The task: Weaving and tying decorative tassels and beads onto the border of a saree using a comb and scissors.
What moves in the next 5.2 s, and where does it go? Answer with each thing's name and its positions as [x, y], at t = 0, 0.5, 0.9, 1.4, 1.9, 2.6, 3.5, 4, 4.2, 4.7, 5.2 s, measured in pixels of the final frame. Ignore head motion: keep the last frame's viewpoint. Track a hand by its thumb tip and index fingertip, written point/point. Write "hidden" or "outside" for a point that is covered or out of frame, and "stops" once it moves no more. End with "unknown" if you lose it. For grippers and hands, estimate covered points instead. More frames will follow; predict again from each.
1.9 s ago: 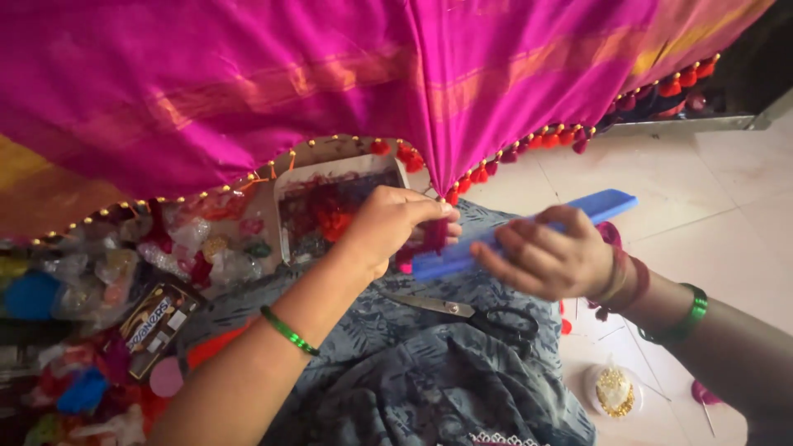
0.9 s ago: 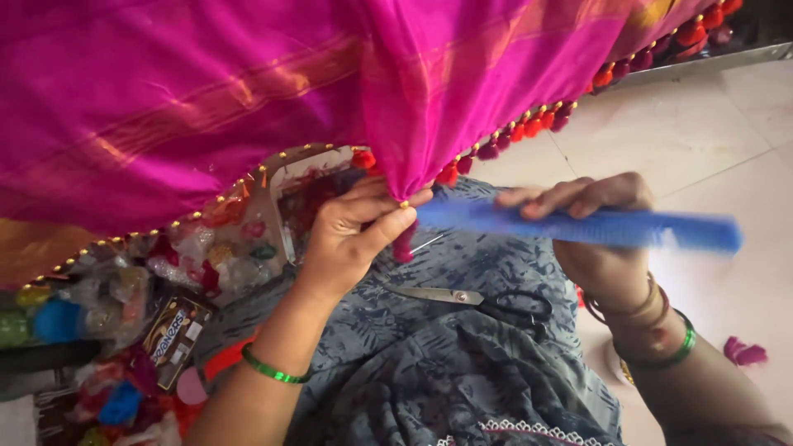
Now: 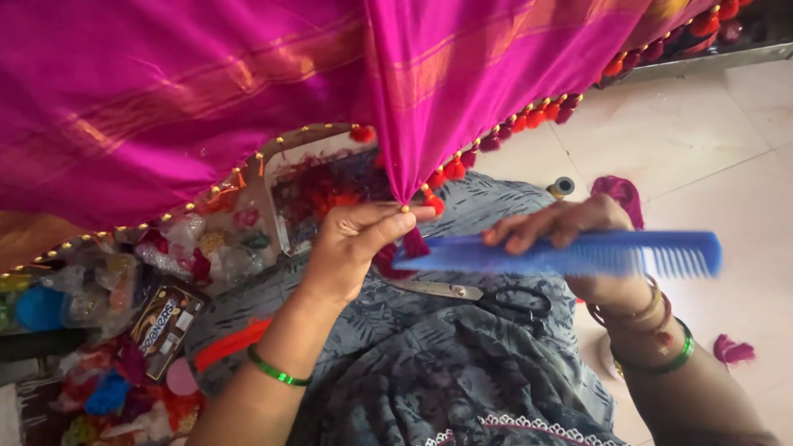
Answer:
blue plastic comb: [560, 254] [589, 225] [485, 237] [489, 206] [482, 206] [488, 257] [421, 313] stops
magenta silk saree: [359, 74] [343, 70] [334, 67] [333, 65] [335, 60] [329, 55] [340, 37] [336, 42] [328, 35] [339, 42] [343, 41]
maroon thread tassel: [411, 242] [395, 227] [400, 228] [405, 243] [401, 240] [403, 230] [413, 221] [398, 241] [416, 224] [427, 235] [428, 236]
left hand: [408, 221]/[425, 209] [399, 189]/[417, 193] [411, 196]/[428, 201] [415, 204]/[431, 207] [417, 203]/[432, 209] [408, 203]/[426, 207] [425, 215]/[430, 202] [427, 233]/[420, 226] [410, 214]/[402, 194] [426, 212]/[438, 210] [430, 213]/[433, 207]
right hand: [575, 266]/[560, 245] [623, 243]/[599, 219] [505, 241]/[478, 226] [508, 208]/[486, 188] [511, 198]/[485, 193] [493, 251]/[482, 251] [429, 221]/[419, 224] [426, 206]/[412, 206] [429, 211]/[416, 216] [478, 176]/[476, 168] unknown

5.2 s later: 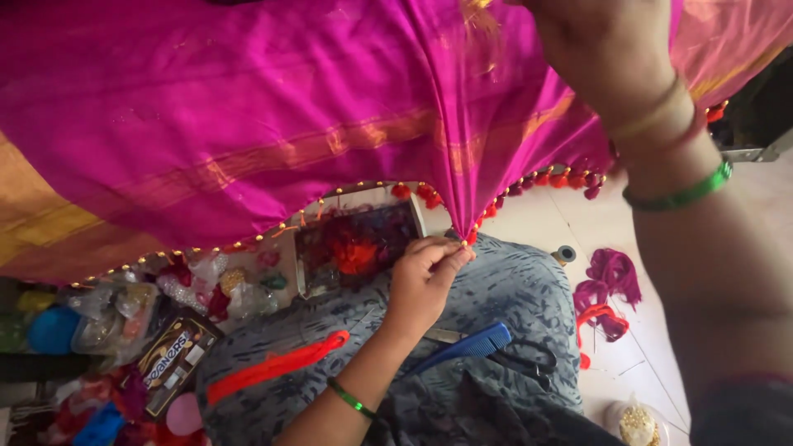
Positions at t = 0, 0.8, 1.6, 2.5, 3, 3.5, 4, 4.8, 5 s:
magenta silk saree: [403, 109] [409, 109] [394, 121] [391, 132] [401, 136] [389, 132] [376, 127] [366, 127] [368, 127]
maroon thread tassel: [458, 276] [462, 277] [457, 261] [442, 247] hidden hidden hidden hidden hidden
gold thread strand: hidden [469, 300] [468, 277] [478, 282] [485, 253] [467, 266] [465, 269] [458, 254] [460, 253]
left hand: [464, 254]/[465, 250] [467, 257]/[475, 256] [449, 249]/[462, 248] [434, 235]/[446, 232] [446, 241]/[454, 240] [435, 248]/[435, 249] [433, 255]/[436, 256] [426, 256]/[430, 256] [430, 258]/[436, 258]

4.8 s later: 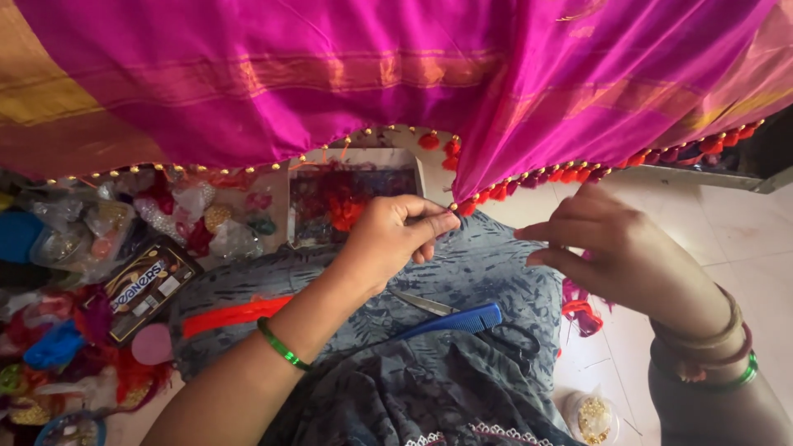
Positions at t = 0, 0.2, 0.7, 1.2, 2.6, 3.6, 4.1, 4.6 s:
gold thread strand: [488, 227] [493, 226] [461, 214] hidden hidden [456, 237] [461, 238] [464, 239]
left hand: [453, 222]/[454, 224] [457, 226]/[461, 227] [465, 240]/[462, 234] [445, 229]/[449, 219] [443, 234]/[439, 230] [447, 242]/[446, 234] [451, 235]/[451, 227] [462, 245]/[455, 233]
right hand: [533, 267]/[523, 237] [535, 245]/[529, 226] [479, 211]/[465, 205] [444, 198]/[430, 193] [446, 213]/[430, 202] [484, 257]/[459, 246] [463, 217]/[454, 207] [477, 235]/[469, 232]

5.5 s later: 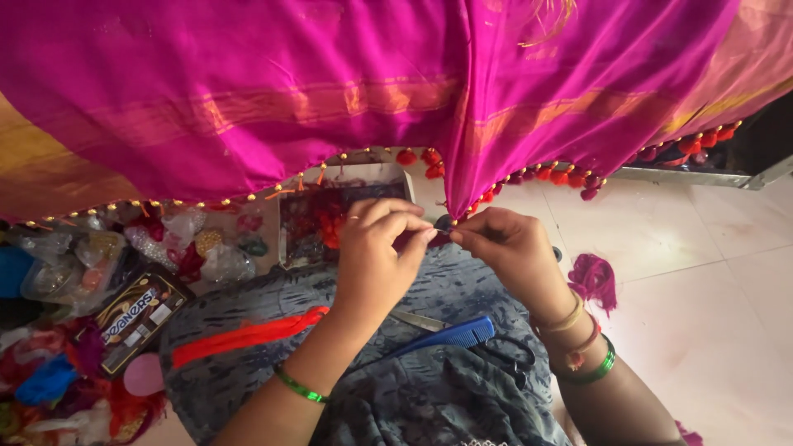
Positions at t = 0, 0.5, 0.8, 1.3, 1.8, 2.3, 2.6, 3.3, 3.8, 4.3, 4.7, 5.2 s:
maroon thread tassel: [441, 239] [450, 236] [450, 236] [451, 243] hidden hidden hidden [449, 245] [443, 234] [456, 245] stops
gold thread strand: [444, 230] [453, 231] [457, 234] [463, 240] hidden hidden hidden hidden [456, 254] [459, 244] [451, 235] [466, 235]
left hand: [431, 232]/[425, 230] [452, 251]/[447, 247] [456, 252]/[454, 247] [461, 259]/[458, 249] [444, 246]/[441, 248] [445, 245]/[442, 246] [447, 246]/[444, 243] [448, 269]/[450, 263] [464, 268]/[457, 255] [437, 244]/[442, 232] [438, 232]/[434, 232] [450, 230]/[448, 232]
right hand: [458, 239]/[457, 234] [461, 233]/[463, 226] [467, 235]/[475, 232] [492, 246]/[473, 234] [464, 252]/[451, 236] [457, 247]/[451, 224] [461, 253]/[446, 237] [477, 225]/[476, 220] [467, 253]/[462, 247] [479, 258]/[479, 251] [485, 248]/[466, 242] [485, 250]/[481, 239]

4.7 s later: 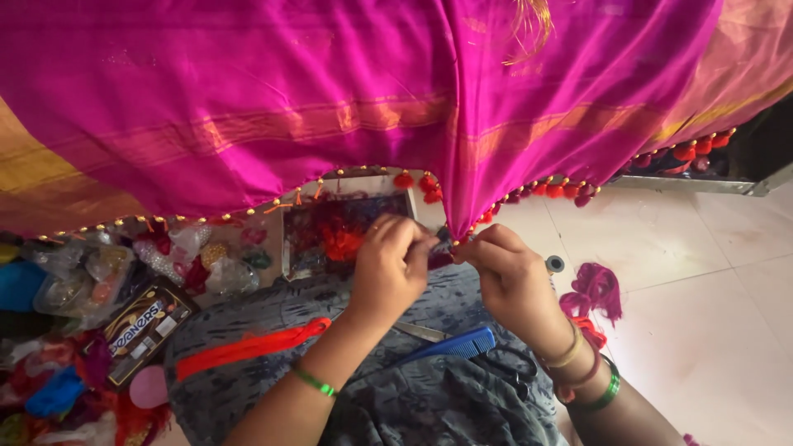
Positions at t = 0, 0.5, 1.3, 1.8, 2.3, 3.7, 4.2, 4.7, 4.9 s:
maroon thread tassel: [441, 259] [441, 259] [441, 259] [450, 249] hidden [457, 247] [445, 245] [441, 246] [436, 237]
gold thread strand: [444, 247] [459, 247] [451, 238] [455, 251] hidden [469, 239] [455, 240] [451, 256] [441, 251]
left hand: [431, 244]/[426, 244] [443, 241]/[441, 244] [432, 230]/[424, 234] [441, 235]/[436, 238] [460, 249]/[456, 239] [447, 236]/[440, 239] [434, 237]/[427, 242] [453, 273]/[448, 271] [443, 267]/[437, 264]
right hand: [477, 259]/[458, 253] [477, 260]/[473, 250] [494, 260]/[470, 243] [483, 266]/[469, 258] [479, 242]/[467, 229] [501, 240]/[503, 239] [485, 255]/[487, 255] [466, 321]/[464, 317] [496, 368]/[496, 361]

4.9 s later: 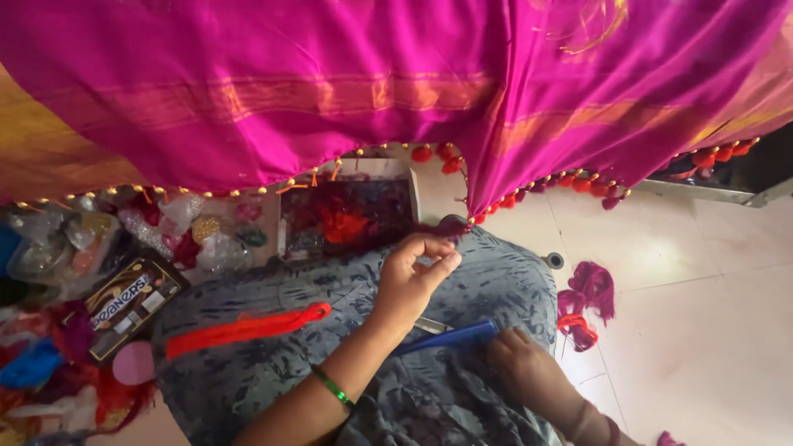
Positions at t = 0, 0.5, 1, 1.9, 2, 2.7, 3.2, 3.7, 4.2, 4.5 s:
black-handled scissors: [461, 334] [473, 338] [544, 334] [529, 309] [527, 310] [563, 293] [561, 270] [529, 240] stops
maroon thread tassel: [451, 228] [464, 220] [462, 223] [450, 230] [451, 230] [448, 196] [460, 215] [455, 226] stops
gold thread strand: [456, 243] [469, 221] [461, 228] [448, 231] [449, 232] hidden hidden hidden hidden hidden
left hand: [456, 260]/[451, 256] [474, 229]/[469, 229] [453, 238]/[445, 242] [438, 242]/[433, 244] [439, 243]/[434, 245] [468, 197]/[473, 186] [461, 218]/[468, 216] [451, 224]/[459, 225] stops
right hand: [495, 364]/[495, 357] [527, 396]/[515, 368] [545, 382]/[541, 376] [554, 364]/[556, 359] [550, 366]/[557, 362] [564, 349]/[577, 345] [571, 334]/[585, 305] [547, 301]/[579, 267] [541, 296]/[564, 259] [540, 302]/[563, 262]

